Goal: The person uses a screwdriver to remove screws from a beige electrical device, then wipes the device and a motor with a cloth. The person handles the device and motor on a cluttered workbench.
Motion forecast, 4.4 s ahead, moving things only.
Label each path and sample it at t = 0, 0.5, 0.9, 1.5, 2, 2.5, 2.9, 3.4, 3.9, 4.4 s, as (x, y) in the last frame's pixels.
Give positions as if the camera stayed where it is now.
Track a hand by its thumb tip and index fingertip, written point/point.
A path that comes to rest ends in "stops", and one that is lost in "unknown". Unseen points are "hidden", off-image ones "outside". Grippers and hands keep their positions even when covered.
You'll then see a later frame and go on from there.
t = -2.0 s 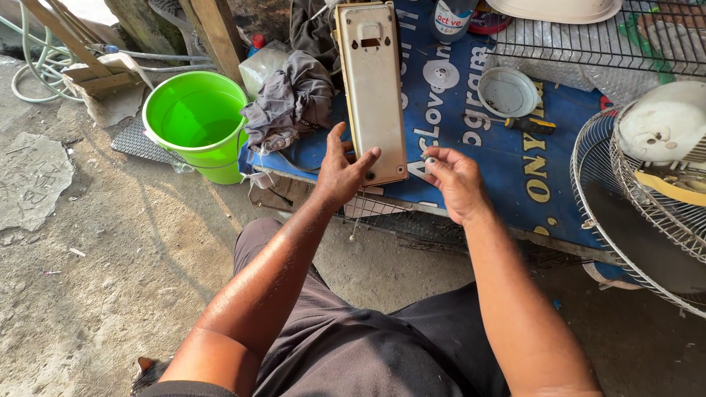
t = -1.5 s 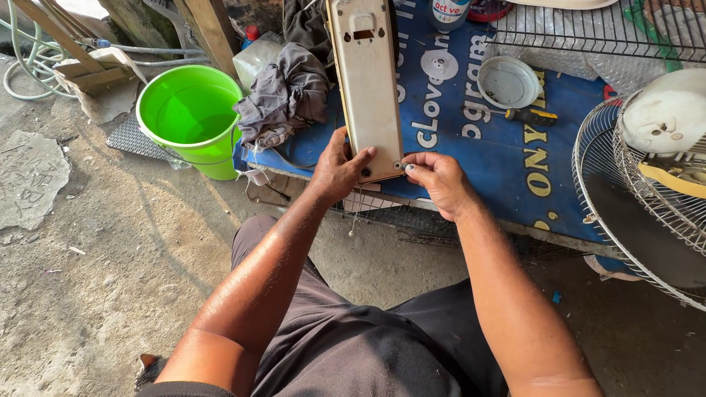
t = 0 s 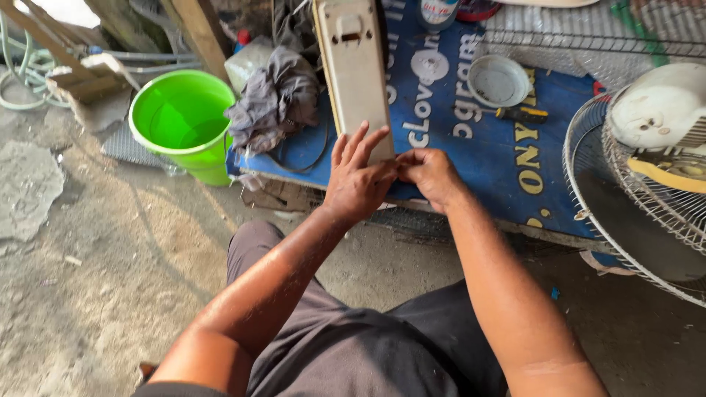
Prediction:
yellow-handled screwdriver: (518, 114) (508, 105) (509, 112) (491, 161) (467, 177) (468, 177) (465, 180) (453, 187) (454, 192) (448, 187)
right hand: (396, 166)/(393, 164) (520, 104)/(531, 86) (519, 132)/(527, 109) (495, 168)/(508, 146) (457, 177)/(468, 156) (453, 179)/(463, 158) (442, 182)/(455, 165) (437, 194)/(441, 167) (436, 204)/(442, 167) (438, 197)/(445, 163)

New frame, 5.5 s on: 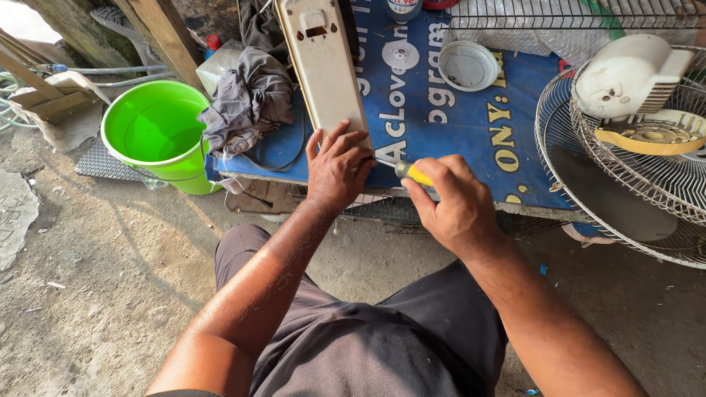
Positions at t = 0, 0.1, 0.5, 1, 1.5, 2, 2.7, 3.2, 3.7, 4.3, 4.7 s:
yellow-handled screwdriver: (411, 172) (415, 166) (419, 158) (411, 157) (403, 173) (407, 170) (411, 161) (413, 160) (412, 156) (392, 155) (394, 161)
left hand: (371, 163)/(369, 158) (372, 163)/(370, 159) (373, 164)/(371, 157) (373, 164)/(371, 157) (372, 165)/(370, 158) (347, 156)/(330, 123) (371, 171)/(325, 107) (371, 169)/(325, 104) (372, 168)/(325, 103) (372, 169)/(325, 106) (371, 173)/(323, 109)
right hand: (403, 181)/(415, 160) (406, 175)/(427, 147) (404, 168)/(428, 132) (411, 175)/(422, 139) (407, 191)/(408, 166) (404, 184)/(411, 153) (398, 175)/(415, 140) (407, 175)/(423, 135) (409, 170)/(423, 136) (397, 176)/(397, 139) (392, 169)/(403, 141)

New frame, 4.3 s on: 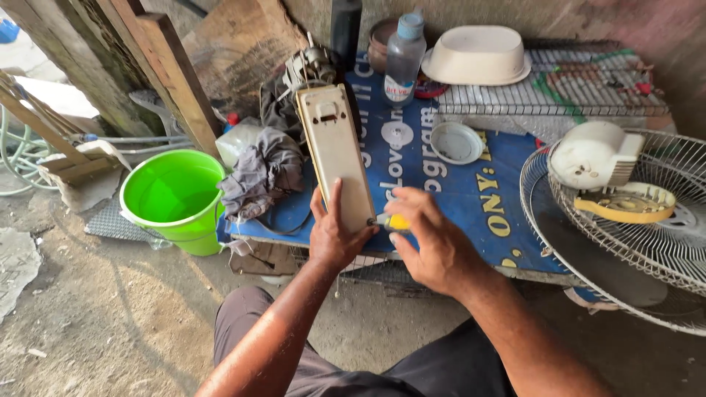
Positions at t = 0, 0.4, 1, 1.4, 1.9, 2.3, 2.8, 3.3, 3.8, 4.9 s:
yellow-handled screwdriver: (392, 222) (394, 225) (393, 229) (392, 237) (392, 236) (403, 230) (405, 230) (403, 238) (471, 213) (503, 197)
left hand: (374, 231)/(333, 177) (373, 235)/(331, 180) (372, 235)/(331, 178) (371, 236)/(330, 179) (372, 236)/(331, 179) (372, 234)/(331, 178) (373, 232)/(332, 177) (373, 231)/(335, 176) (368, 231)/(363, 217) (334, 234)/(342, 221)
right hand: (396, 239)/(396, 209) (392, 233)/(400, 210) (393, 239)/(401, 220) (399, 253)/(398, 227) (396, 254)/(409, 237) (402, 240)/(427, 227) (400, 237)/(419, 226) (401, 247)/(412, 229) (471, 219)/(485, 208) (402, 192)/(415, 169)

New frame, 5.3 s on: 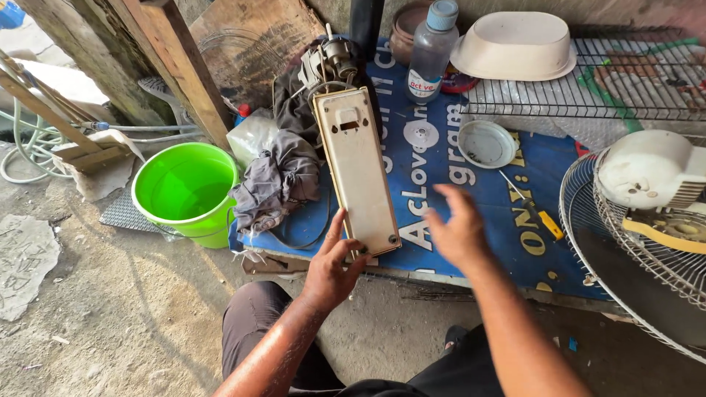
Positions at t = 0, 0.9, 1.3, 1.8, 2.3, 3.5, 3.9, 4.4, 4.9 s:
beige fan base with motor: (357, 171) (357, 170) (387, 157) (427, 170) (409, 212) (360, 235) (355, 239) (357, 237) (359, 232)
left hand: (366, 259)/(358, 245) (369, 238)/(353, 202) (360, 219)/(360, 206) (353, 127)/(384, 129) (415, 111)/(426, 149) (397, 191)/(362, 210) (384, 207)/(355, 211) (386, 206)/(361, 211) (388, 202)/(359, 204)
right hand: (427, 212)/(439, 187) (329, 171)/(392, 122) (371, 155)/(393, 123) (411, 193)/(447, 140) (371, 254)/(451, 215) (395, 276)/(404, 250) stops

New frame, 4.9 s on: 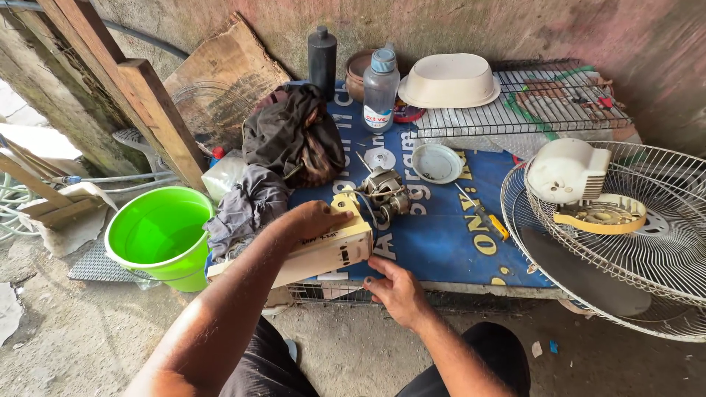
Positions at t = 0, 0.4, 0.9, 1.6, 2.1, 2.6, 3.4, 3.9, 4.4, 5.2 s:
beige fan base with motor: (328, 245) (325, 241) (317, 251) (316, 250) (315, 252) (316, 251) (307, 258) (322, 255) (327, 251) (328, 249)
grey cloth rag: (247, 210) (247, 210) (247, 210) (247, 210) (247, 210) (247, 210) (265, 172) (427, 168) (461, 199) (418, 200)
left hand: (353, 216)/(328, 222) (347, 207)/(324, 194) (338, 220)/(344, 197) (336, 225)/(345, 200) (332, 227)/(346, 201) (331, 226)/(340, 197) (247, 139)/(238, 132) (378, 187)/(374, 160) (355, 206)/(341, 212) (359, 223)/(361, 213)
right hand: (367, 282)/(373, 258) (384, 243)/(393, 219) (342, 225)/(343, 208) (341, 225)/(343, 206) (340, 223)/(342, 206) (340, 226)/(345, 205) (337, 231)/(343, 202) (472, 141)/(467, 135) (487, 158)/(487, 140) (360, 181)/(364, 154)

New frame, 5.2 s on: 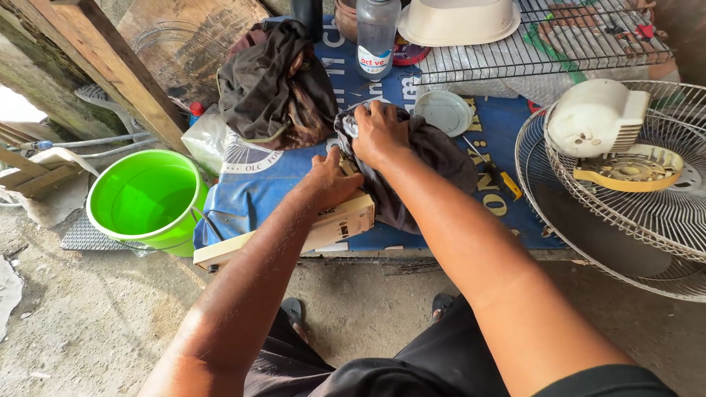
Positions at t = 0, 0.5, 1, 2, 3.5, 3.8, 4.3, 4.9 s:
grey cloth rag: (425, 160) (409, 168) (430, 176) (410, 166) (433, 193) (438, 182) (433, 180) (414, 172)
left hand: (360, 187)/(362, 175) (362, 182)/(335, 149) (362, 183)/(332, 146) (364, 181)/(331, 147) (363, 181)/(329, 156) (360, 188)/(339, 165) (365, 189)/(331, 166) (369, 187)/(326, 162)
right hand: (359, 139)/(363, 108) (435, 161)/(449, 145) (365, 149)/(360, 127) (410, 101)/(400, 90) (429, 133)/(425, 133) (347, 146)/(341, 136) (345, 154)/(349, 147) (417, 86)/(419, 76)

